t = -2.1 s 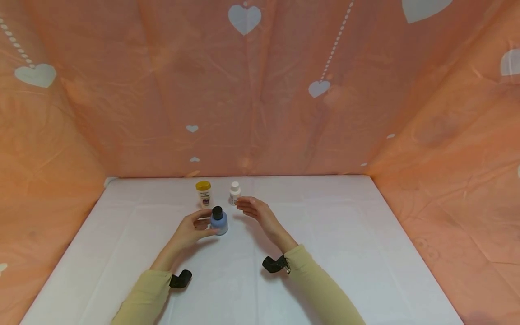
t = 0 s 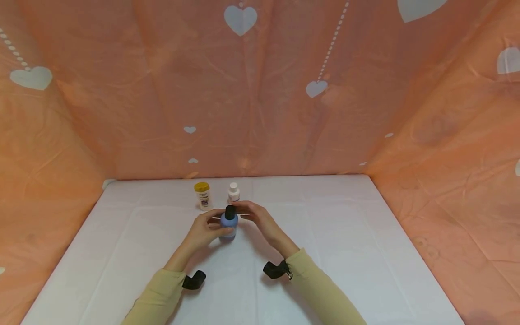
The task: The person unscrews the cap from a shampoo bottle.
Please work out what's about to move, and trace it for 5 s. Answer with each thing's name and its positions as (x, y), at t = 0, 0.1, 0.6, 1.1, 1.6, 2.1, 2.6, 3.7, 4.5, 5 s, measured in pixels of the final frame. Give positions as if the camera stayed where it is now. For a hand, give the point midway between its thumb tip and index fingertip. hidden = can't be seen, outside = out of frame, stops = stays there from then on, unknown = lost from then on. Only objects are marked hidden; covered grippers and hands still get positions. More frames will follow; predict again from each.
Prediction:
blue shampoo bottle: (229, 225) (231, 225) (239, 224) (245, 226) (248, 224) (249, 224) (251, 225) stops
black bottle cap: (230, 211) (233, 211) (243, 212) (252, 212) (255, 211) (256, 213) (257, 213) (256, 209) stops
left hand: (227, 221) (229, 220) (239, 221) (246, 222) (248, 221) (249, 222) (251, 222) (249, 219) stops
right hand: (236, 204) (237, 205) (241, 215) (247, 213) (250, 212) (251, 213) (252, 213) (253, 207) stops

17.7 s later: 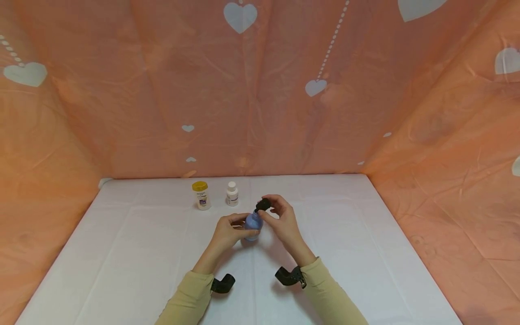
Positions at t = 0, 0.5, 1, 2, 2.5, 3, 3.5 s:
blue shampoo bottle: (253, 227) (253, 224) (254, 219) (265, 206) (267, 197) stops
black bottle cap: (263, 205) (273, 201) (280, 200) (286, 198) stops
left hand: (252, 224) (251, 223) (252, 217) (263, 204) (266, 196) (266, 193) (263, 192)
right hand: (257, 205) (266, 201) (272, 199) (281, 197) stops

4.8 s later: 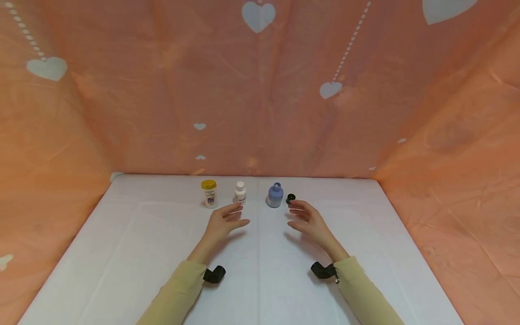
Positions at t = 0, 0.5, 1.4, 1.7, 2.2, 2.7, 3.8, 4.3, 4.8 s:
small white pill bottle: (241, 193) (241, 193) (241, 193) (241, 193) (240, 192) (240, 192) (248, 199) (255, 203) (257, 208)
left hand: (241, 213) (233, 210) (236, 201) (237, 198) (237, 195) (237, 195) (247, 204) (254, 208) (254, 212)
right hand: (286, 213) (267, 209) (248, 195) (246, 192) (240, 190) (238, 186) (244, 192) (252, 197) (256, 203)

